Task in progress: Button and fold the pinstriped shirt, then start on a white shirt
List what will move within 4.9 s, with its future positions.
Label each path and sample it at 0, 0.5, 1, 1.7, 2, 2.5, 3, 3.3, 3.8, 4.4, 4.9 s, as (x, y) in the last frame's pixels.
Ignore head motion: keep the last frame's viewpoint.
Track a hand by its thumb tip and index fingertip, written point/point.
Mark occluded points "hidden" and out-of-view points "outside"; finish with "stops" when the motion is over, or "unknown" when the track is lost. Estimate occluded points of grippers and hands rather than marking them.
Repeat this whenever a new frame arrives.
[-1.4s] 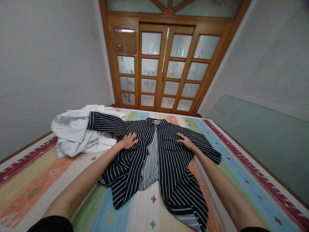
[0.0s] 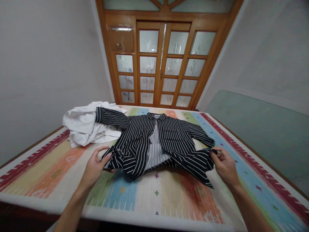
black pinstriped shirt: (155, 143) (155, 153) (155, 152) (156, 154) (155, 152) (155, 148) (156, 147) (156, 146) (156, 150) stops
left hand: (112, 154)/(109, 148) (97, 173)/(97, 167) (110, 159)/(112, 154) (140, 129)/(137, 126) unknown
right hand: (209, 151)/(210, 152) (206, 182)/(203, 175) (213, 179)/(204, 175) (173, 132)/(174, 129) (172, 129)/(175, 126) unknown

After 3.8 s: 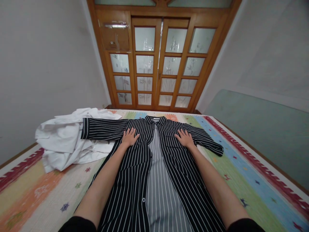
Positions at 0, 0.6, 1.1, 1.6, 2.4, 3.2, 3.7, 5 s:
right hand: (176, 135)/(178, 131) (180, 142)/(183, 137) (178, 138)/(182, 133) (178, 136)/(181, 131) unknown

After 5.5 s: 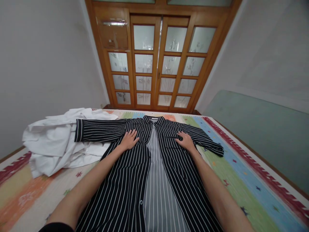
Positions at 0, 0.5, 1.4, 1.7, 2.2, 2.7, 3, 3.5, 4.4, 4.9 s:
black pinstriped shirt: (154, 164) (153, 169) (150, 177) (151, 178) (151, 178) (151, 176) (151, 177) stops
left hand: (139, 138)/(137, 132) (123, 169)/(126, 158) (65, 219)/(63, 220) (57, 222)/(61, 215) outside outside (59, 231)/(63, 228) outside outside (100, 194)/(105, 186)
right hand: (176, 139)/(176, 135) (168, 150)/(162, 148) (141, 229)/outside outside outside outside outside outside outside (185, 217)/(183, 215)

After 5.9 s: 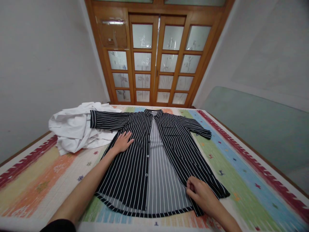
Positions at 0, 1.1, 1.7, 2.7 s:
left hand: (133, 140)/(131, 134) (151, 164)/(147, 168) (176, 199)/(167, 202) (170, 212)/(174, 205)
right hand: (190, 189)/(189, 191) (178, 182)/(180, 186) (173, 186)/(175, 192) (159, 129)/(161, 129)

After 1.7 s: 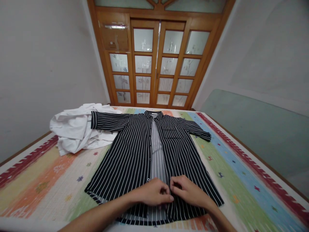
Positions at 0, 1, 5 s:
left hand: (176, 201)/(166, 204) (170, 214)/(173, 207) (148, 188)/(149, 189)
right hand: (172, 188)/(174, 194) (159, 130)/(161, 131) (176, 124)/(175, 121)

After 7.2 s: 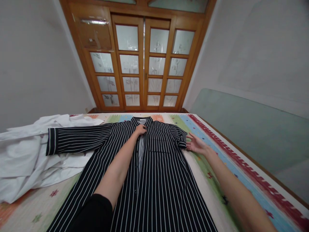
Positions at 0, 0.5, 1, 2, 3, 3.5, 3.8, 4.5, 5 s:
black pinstriped shirt: (140, 169) (140, 169) (141, 169) (141, 170) (141, 161) stops
left hand: (145, 131)/(146, 128) (143, 129)/(145, 124) (142, 130)/(145, 126) (136, 133)/(136, 131) (139, 130)/(139, 129) (139, 126)/(140, 126) stops

